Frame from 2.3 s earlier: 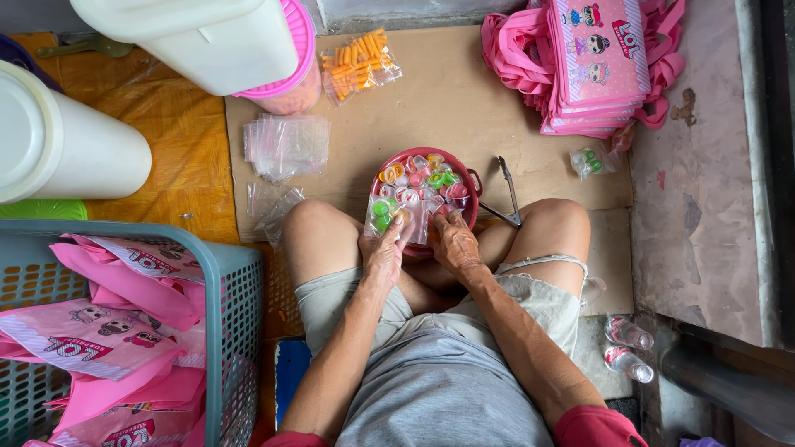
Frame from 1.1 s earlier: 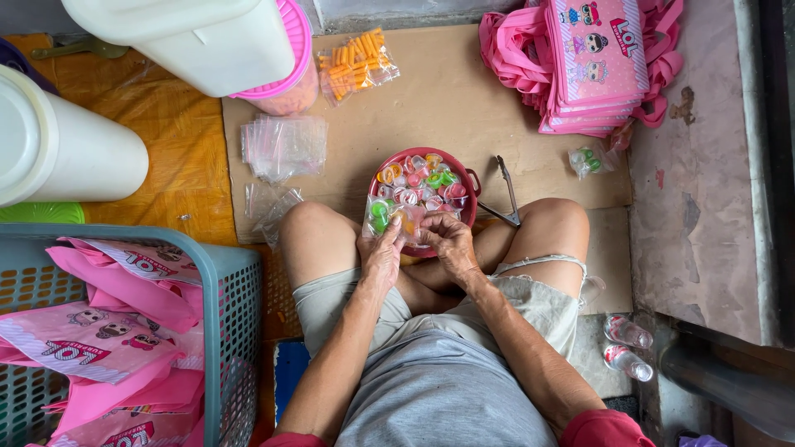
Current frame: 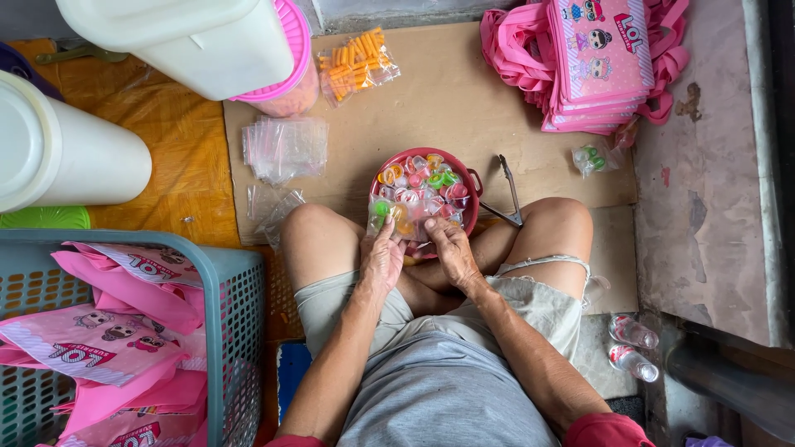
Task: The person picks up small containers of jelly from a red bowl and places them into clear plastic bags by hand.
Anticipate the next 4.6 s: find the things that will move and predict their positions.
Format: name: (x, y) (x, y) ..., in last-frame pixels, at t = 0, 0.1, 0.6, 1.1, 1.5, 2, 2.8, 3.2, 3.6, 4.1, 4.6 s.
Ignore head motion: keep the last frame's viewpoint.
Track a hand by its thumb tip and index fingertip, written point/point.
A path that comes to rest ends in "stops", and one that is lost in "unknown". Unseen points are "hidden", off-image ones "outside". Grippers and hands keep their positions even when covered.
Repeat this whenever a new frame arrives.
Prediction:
clear plastic zip bag: (397, 221) (396, 221) (425, 246) (422, 240) (423, 241) (424, 243) (427, 243) (422, 241) (426, 238) (445, 234) (436, 243)
orange jelly cup: (404, 227) (402, 228) (424, 247) (424, 239) (425, 239) (425, 244) (430, 241) (434, 240) (437, 239) (441, 237) (430, 245)
left hand: (397, 219)/(398, 213) (392, 216)/(394, 211) (421, 228)/(419, 224) (413, 223)/(414, 226) (414, 223)/(415, 226) (420, 225)/(421, 229) (418, 226)/(418, 228) (421, 231)/(409, 219) (410, 228)/(396, 216) (425, 230)/(419, 211) (403, 221)/(415, 218)
right hand: (426, 219)/(417, 233) (415, 229)/(414, 234) (433, 226)/(441, 217) (437, 222)/(445, 211) (435, 222)/(446, 210) (432, 225)/(445, 212) (442, 218)/(455, 212) (428, 228)/(441, 219) (442, 219)/(456, 213) (470, 212)/(483, 211) (440, 236)/(446, 230)

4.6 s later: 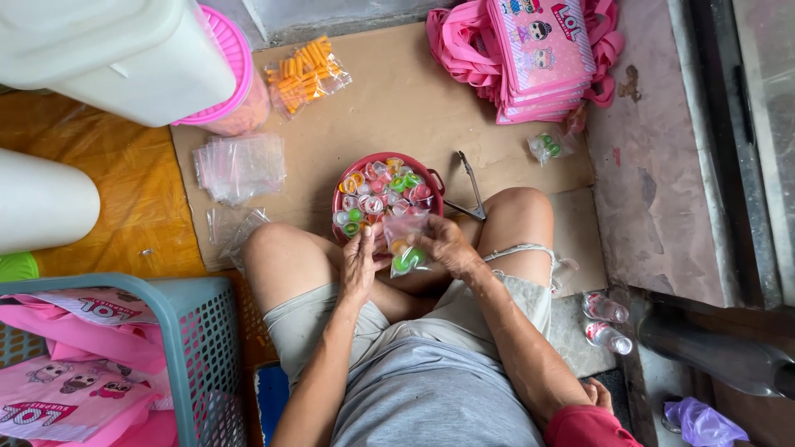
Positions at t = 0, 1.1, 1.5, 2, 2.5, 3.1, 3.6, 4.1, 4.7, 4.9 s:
clear plastic zip bag: (406, 243) (548, 136) stops
clear plastic zip bag: hidden hidden hidden (234, 181) (374, 246) (343, 224) (347, 222) (358, 228) (324, 200) (319, 204)
red jelly cup: hidden hidden hidden hidden hidden hidden (391, 230) (377, 223) (328, 195) (321, 198)
left hand: (368, 226)/(381, 221) (285, 171)/(278, 170) (272, 166)/(274, 171) (228, 164)/(217, 171) (362, 228)/(351, 202) (360, 214)/(350, 212) (369, 211)/(357, 211) (389, 232)/(373, 218) (336, 199)/(328, 193) (327, 205)/(312, 199)
right hand: (407, 237)/(413, 230) (553, 217)/(551, 212) (551, 215)/(550, 210) (526, 213)/(528, 205) (393, 242)/(396, 230) (389, 245)/(397, 231) (388, 241)/(390, 224) (385, 233)/(385, 219) (358, 195)/(348, 188) (356, 223)/(358, 216)

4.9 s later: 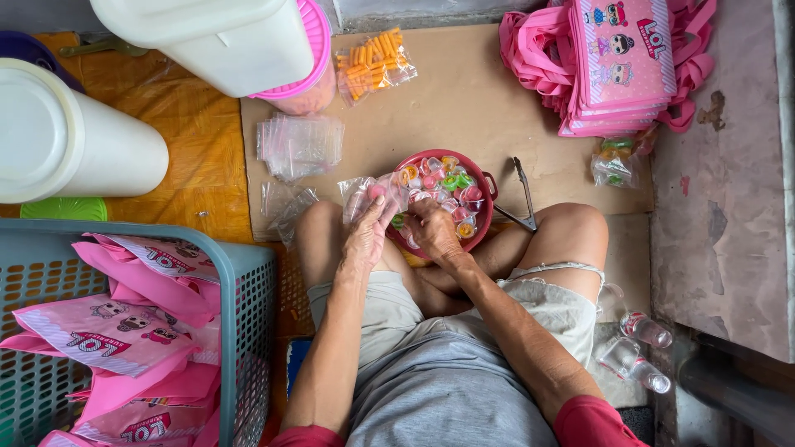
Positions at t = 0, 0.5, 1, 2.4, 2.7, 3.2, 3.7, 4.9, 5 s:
clear plastic zip bag: (373, 196) (376, 197) (382, 201) (404, 211) (409, 216) (405, 218) (385, 206) (396, 212) (393, 211)
red jelly cup: (375, 191) (379, 192) (387, 196) (409, 209) (403, 206) (400, 207) (371, 200) (382, 204) (381, 204)
red jelly cup: hidden hidden hidden (425, 203) (414, 209) (395, 219) hidden (385, 218) (385, 217)
left hand: (381, 199)/(367, 191) (386, 200)/(373, 193) (394, 201)/(381, 192) (423, 225)/(411, 207) (429, 228)/(416, 203) (413, 215)/(405, 198) (382, 205)/(380, 194) (412, 211)/(392, 201) (413, 213)/(392, 203)
right hand: (405, 221)/(408, 213) (413, 233)/(417, 229) (428, 239)/(420, 226) (421, 230)/(424, 226) (428, 234)/(418, 224) (430, 239)/(416, 228) (406, 235)/(413, 221) (420, 224)/(421, 222) (420, 224)/(411, 221)

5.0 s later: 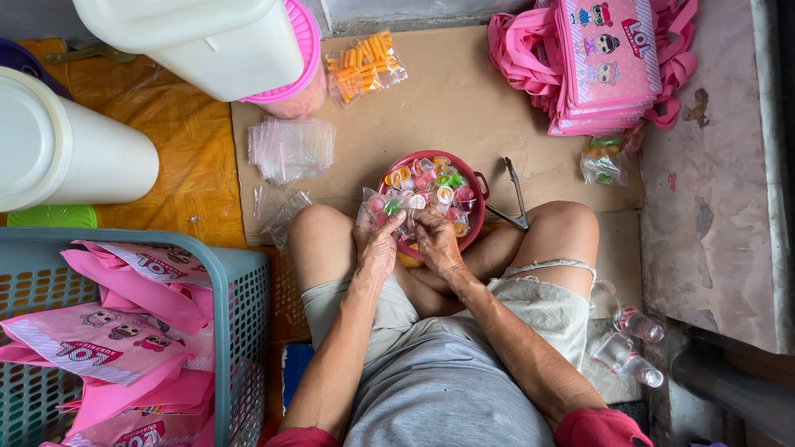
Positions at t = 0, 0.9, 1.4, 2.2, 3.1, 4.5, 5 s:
clear plastic zip bag: (388, 211) (392, 210) (391, 210) (398, 212) (412, 222) (430, 239) (432, 239)
red jelly cup: (375, 204) (378, 203) (378, 204) (385, 204) (402, 228) hidden hidden
red jelly cup: (379, 217) (382, 215) (382, 216) hidden hidden (433, 254) (435, 254)
green jelly cup: (393, 207) (397, 203) (396, 205) (402, 207) (414, 213) (422, 241) (424, 241)
green jelly cup: hidden (439, 212) (436, 207) (413, 221) (424, 225) (435, 239) (437, 239)
left hand: (407, 212)/(386, 203) (399, 203)/(387, 200) (406, 209)/(387, 202) (404, 212)/(395, 205) (405, 213)/(400, 207) (423, 221)/(423, 232) (423, 221)/(424, 233)
right hand: (414, 223)/(405, 220) (442, 219)/(443, 207) (441, 216)/(441, 201) (426, 222)/(425, 219) (435, 223)/(429, 216) (451, 220)/(463, 213) (450, 222)/(463, 214)

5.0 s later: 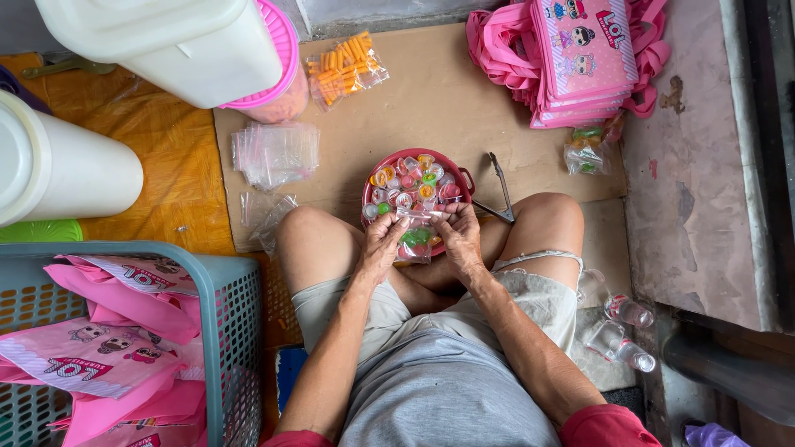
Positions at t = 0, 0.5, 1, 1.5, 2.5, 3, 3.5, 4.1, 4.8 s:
clear plastic zip bag: (417, 235) (419, 236) (420, 241) (418, 241) (417, 233) (416, 238) (592, 155) (602, 138) (602, 138)
left hand: (407, 217)/(409, 229) (411, 218)/(412, 229) (415, 221)/(414, 234) (416, 224)/(415, 235) (403, 226)/(404, 226) (397, 220)/(400, 223) (363, 184)/(353, 173) (301, 173)/(304, 159) (297, 181)/(278, 165)
right hand: (435, 217)/(447, 208) (431, 219)/(444, 210) (429, 218)/(444, 209) (423, 222)/(439, 213) (426, 228)/(443, 216) (435, 219)/(441, 210) (594, 192)/(587, 193) (597, 234)/(596, 229) (589, 234)/(593, 229)

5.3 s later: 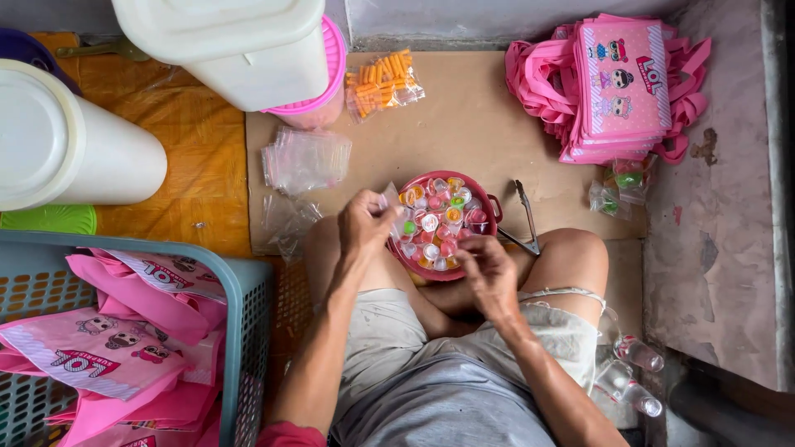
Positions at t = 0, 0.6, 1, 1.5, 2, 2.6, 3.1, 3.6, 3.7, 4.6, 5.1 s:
clear plastic zip bag: (394, 211) (472, 233) (428, 249) (408, 235) (405, 231) (415, 234) (414, 241) (412, 240) stops
orange jelly cup: hidden (459, 215) (459, 215) (459, 215) (459, 215) (442, 241) (435, 235) (429, 233) (428, 232) (415, 229) (413, 228)
left hand: (399, 211)/(387, 205) (445, 260)/(440, 279) (440, 251)/(434, 245) (424, 231)/(417, 235) (414, 225)/(409, 231) (438, 240)/(428, 227) (435, 237)/(424, 222) (432, 241)/(420, 226) (433, 241)/(421, 226) (422, 229)/(410, 217) (423, 229)/(412, 219)
right hand: (453, 250)/(457, 246) (481, 246)/(498, 237) (457, 254)/(469, 244) (452, 228)/(457, 228) (465, 214)/(463, 211) (452, 235)/(450, 236) (440, 250)/(443, 247) (444, 251)/(442, 242) (442, 251)/(441, 241) (460, 244)/(466, 231) (461, 255)/(460, 244)

